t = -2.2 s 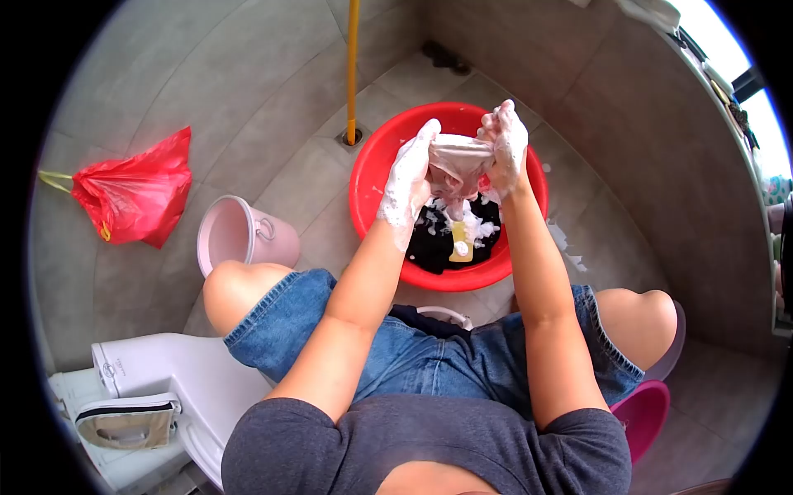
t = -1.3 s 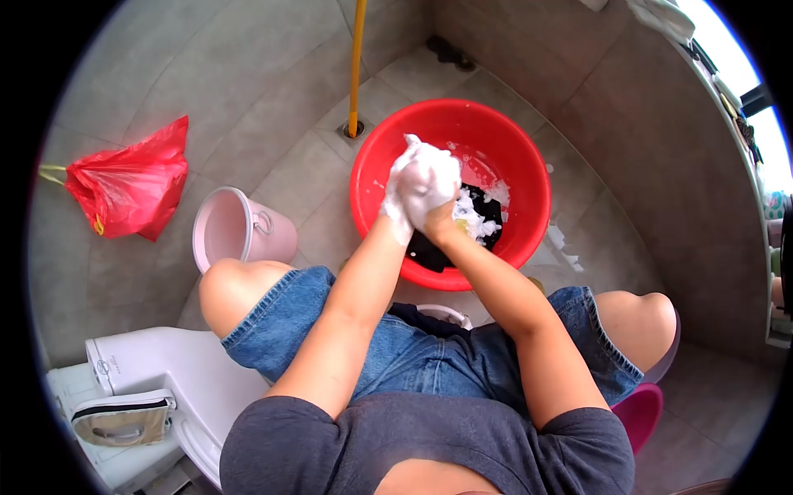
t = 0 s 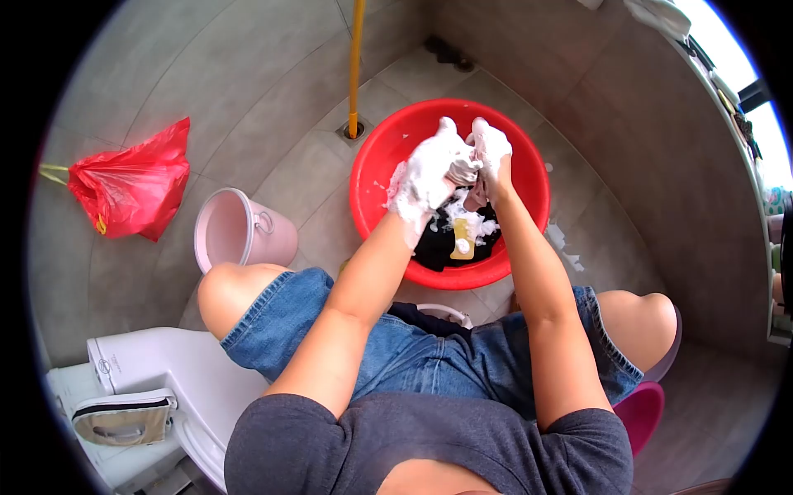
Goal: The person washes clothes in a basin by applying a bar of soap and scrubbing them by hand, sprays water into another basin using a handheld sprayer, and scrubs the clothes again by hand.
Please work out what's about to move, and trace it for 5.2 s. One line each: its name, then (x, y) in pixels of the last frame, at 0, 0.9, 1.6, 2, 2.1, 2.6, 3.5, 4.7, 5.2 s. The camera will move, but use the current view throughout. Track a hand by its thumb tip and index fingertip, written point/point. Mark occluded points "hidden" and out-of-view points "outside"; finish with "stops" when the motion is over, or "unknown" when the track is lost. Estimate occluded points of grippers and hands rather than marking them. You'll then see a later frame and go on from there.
small pale pink garment: (463, 171) (460, 150) (451, 158) (448, 160) (450, 163) (430, 155) (415, 167) (746, 242) (629, 455)
left hand: (446, 125)/(462, 142) (448, 133)/(463, 138) (444, 148)/(454, 152) (430, 117)/(447, 113) (435, 121)/(451, 118) (402, 138)/(426, 138) (442, 179)/(443, 165) (435, 139)/(438, 138) (432, 248)/(438, 217)
right hand: (477, 125)/(467, 142) (452, 130)/(455, 134) (443, 142)/(446, 134) (446, 161)/(442, 141) (444, 161)/(440, 143) (429, 157)/(438, 130) (418, 164)/(417, 163) (759, 251)/(755, 255) (655, 449)/(646, 452)

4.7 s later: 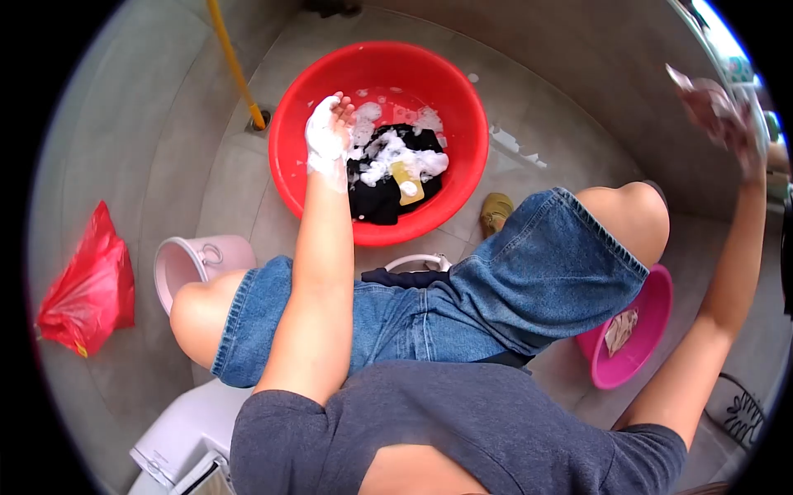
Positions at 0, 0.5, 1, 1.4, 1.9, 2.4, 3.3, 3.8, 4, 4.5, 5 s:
small pale pink garment: (711, 106) (654, 341) hidden hidden hidden hidden hidden hidden hidden hidden hidden
black garment: (382, 179) (379, 176) (366, 170) (319, 125) (335, 127) (341, 129) (354, 127) (350, 117) (347, 105) (341, 128) (330, 144)
yellow bar of soap: (406, 183) (406, 183) (406, 183) (406, 183) (406, 183) (406, 183) (417, 140) (422, 121) (413, 125) (352, 109) (359, 96)
left hand: (334, 96)/(338, 94) (378, 203)/(372, 170) (345, 142)/(350, 134) (279, 81)/(281, 70) (357, 165)/(331, 134) (339, 158)/(338, 141) (383, 163)/(358, 124) (332, 114)/(333, 108) (320, 100)/(332, 93) (307, 119)/(339, 101) (326, 131)/(338, 112)
right hand: (729, 115)/(725, 119) (678, 329)/(670, 334) (711, 118)/(706, 111) (402, 105)/(401, 95) (413, 150)/(422, 118) (401, 171)/(391, 169) (413, 153)/(415, 156) (415, 142)/(419, 141) (405, 141)/(406, 140) (351, 112)/(342, 96) (349, 102)/(359, 79)

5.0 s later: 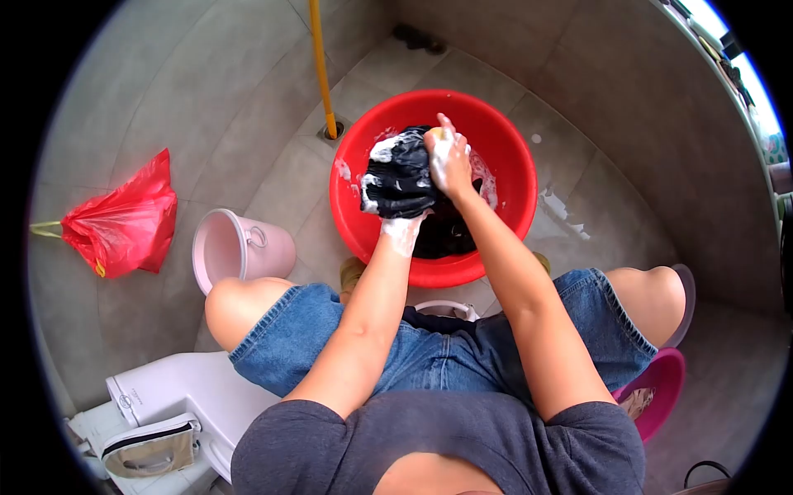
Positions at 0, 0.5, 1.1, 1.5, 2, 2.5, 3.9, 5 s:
black garment: (399, 173) (413, 154) (428, 179) (468, 179) (450, 190) (478, 215) (439, 204) (376, 162)
yellow bar of soap: (435, 136) (398, 164) (415, 173) (424, 178) (433, 183) hidden (419, 189) (397, 147)
left hand: (397, 161)/(413, 146) (403, 153)/(428, 140) (396, 150)/(432, 142) (416, 156)/(438, 139) (475, 181)/(464, 157) (520, 187)/(513, 173) (395, 175)/(405, 164) (324, 152)/(377, 127)
right hand: (426, 139)/(439, 120) (388, 175)/(391, 143) (363, 202)/(370, 179) (424, 132)/(442, 118) unknown

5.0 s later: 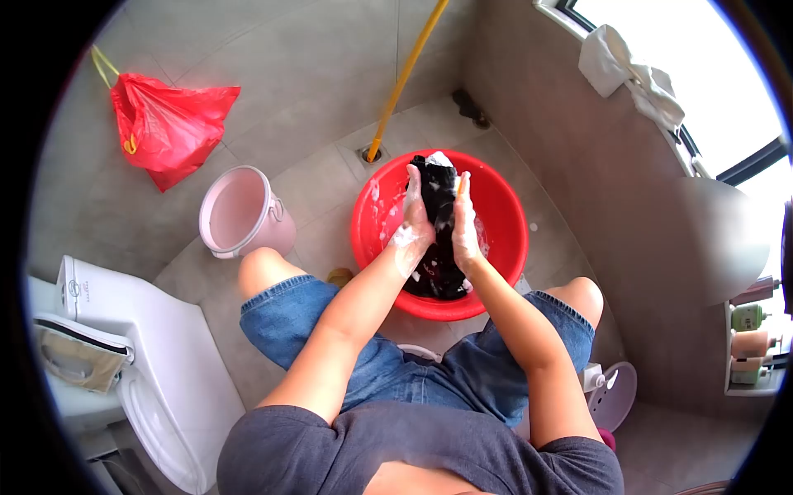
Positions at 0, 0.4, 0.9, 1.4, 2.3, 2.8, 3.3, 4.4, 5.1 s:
black garment: (436, 192) (429, 205) (448, 199) (443, 209) (429, 200) (443, 191) (442, 192) (406, 191) (434, 197)
yellow bar of soap: (461, 188) (463, 214) (443, 213) (447, 214) (455, 215) hidden hidden (403, 210) (423, 206)
left hand: (403, 168)/(448, 168) (397, 173)/(440, 174) (434, 196)/(454, 187) (428, 183)/(451, 183) (426, 190)/(444, 182) (457, 194)/(455, 174) (473, 205)/(472, 194) (457, 208)/(451, 183) (477, 225)/(479, 187)
right hand: (460, 193)/(464, 173) (466, 191)/(466, 187) (430, 224)/(440, 190) (458, 193)/(471, 175) (443, 196)/(456, 177) (450, 196)/(465, 176) (494, 183)/(476, 183) (397, 218)/(407, 187) (479, 212)/(456, 208)

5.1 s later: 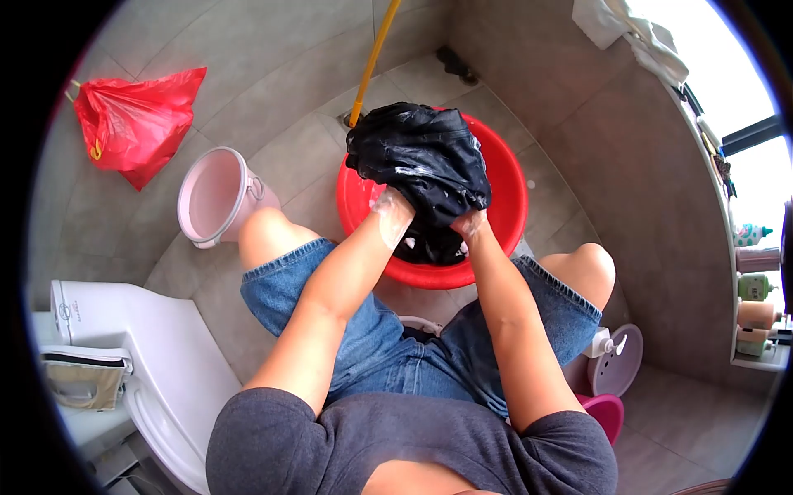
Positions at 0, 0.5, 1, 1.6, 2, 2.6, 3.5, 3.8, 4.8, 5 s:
black garment: (419, 155) (392, 138) (389, 160) (413, 165) (428, 182) (436, 177) (455, 139) (429, 179) (420, 160) (428, 174)
yellow bar of soap: (406, 165) (420, 162) (417, 159) (482, 205) (476, 216) (489, 214) (432, 159) (452, 138) (414, 160) (435, 172)
left hand: (469, 182)/(468, 140) (447, 163)/(447, 148) (442, 162)/(443, 144) (411, 177)/(394, 162) (414, 181)/(397, 166) (430, 166)/(414, 150) (410, 135)/(448, 136) (408, 151)/(433, 144) (411, 138)/(436, 138) (418, 148)/(437, 150)
right hand: (471, 168)/(444, 165) (415, 172)/(422, 142) (415, 158)/(435, 135) (476, 194)/(483, 194) (472, 205)/(478, 204) (486, 201)/(491, 202) (419, 180)/(431, 143) (445, 139)/(446, 125) (400, 165)/(413, 133) (432, 135)/(440, 124)

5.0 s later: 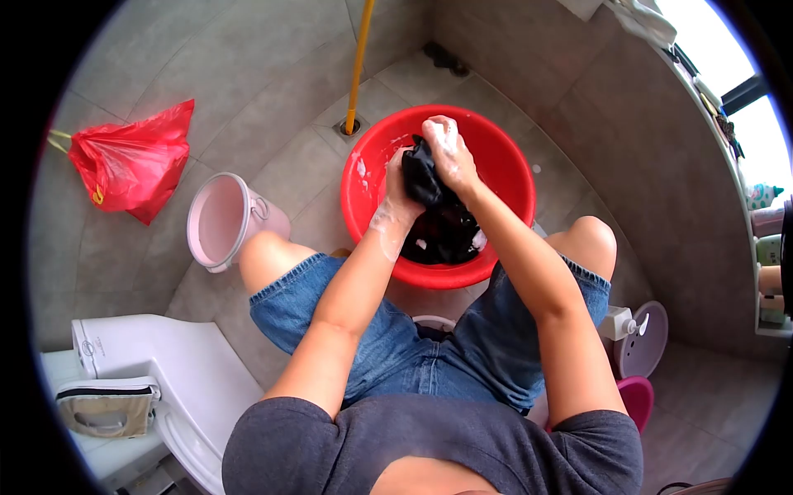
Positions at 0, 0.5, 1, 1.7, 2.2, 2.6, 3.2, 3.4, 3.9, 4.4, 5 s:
black garment: (421, 173) (425, 157) (419, 166) (443, 173) (442, 164) (432, 161) (434, 177) (433, 209) (446, 186) (434, 201) (440, 206)
yellow bar of soap: (426, 170) (471, 186) (437, 164) (443, 201) (485, 196) (471, 173) (390, 199) (438, 146) (480, 152) (411, 150) (434, 151)
left hand: (407, 148)/(426, 147) (383, 128)/(419, 125) (378, 148)/(421, 142) (419, 156)/(449, 149) (406, 141)/(438, 135) (387, 157)/(396, 170) (414, 163)/(439, 158) (427, 160)/(447, 154) (422, 156)/(435, 140) (399, 149)/(425, 144) (400, 137)/(444, 137)
right hand: (416, 134)/(425, 121) (469, 144)/(454, 151) (423, 180)/(418, 140) (382, 194)/(390, 163) (477, 145)/(457, 153) (467, 153)/(453, 147) (388, 197)/(384, 174) (417, 149)/(433, 136) (475, 127)/(473, 123) (399, 159)/(415, 138) (421, 150)/(441, 131)

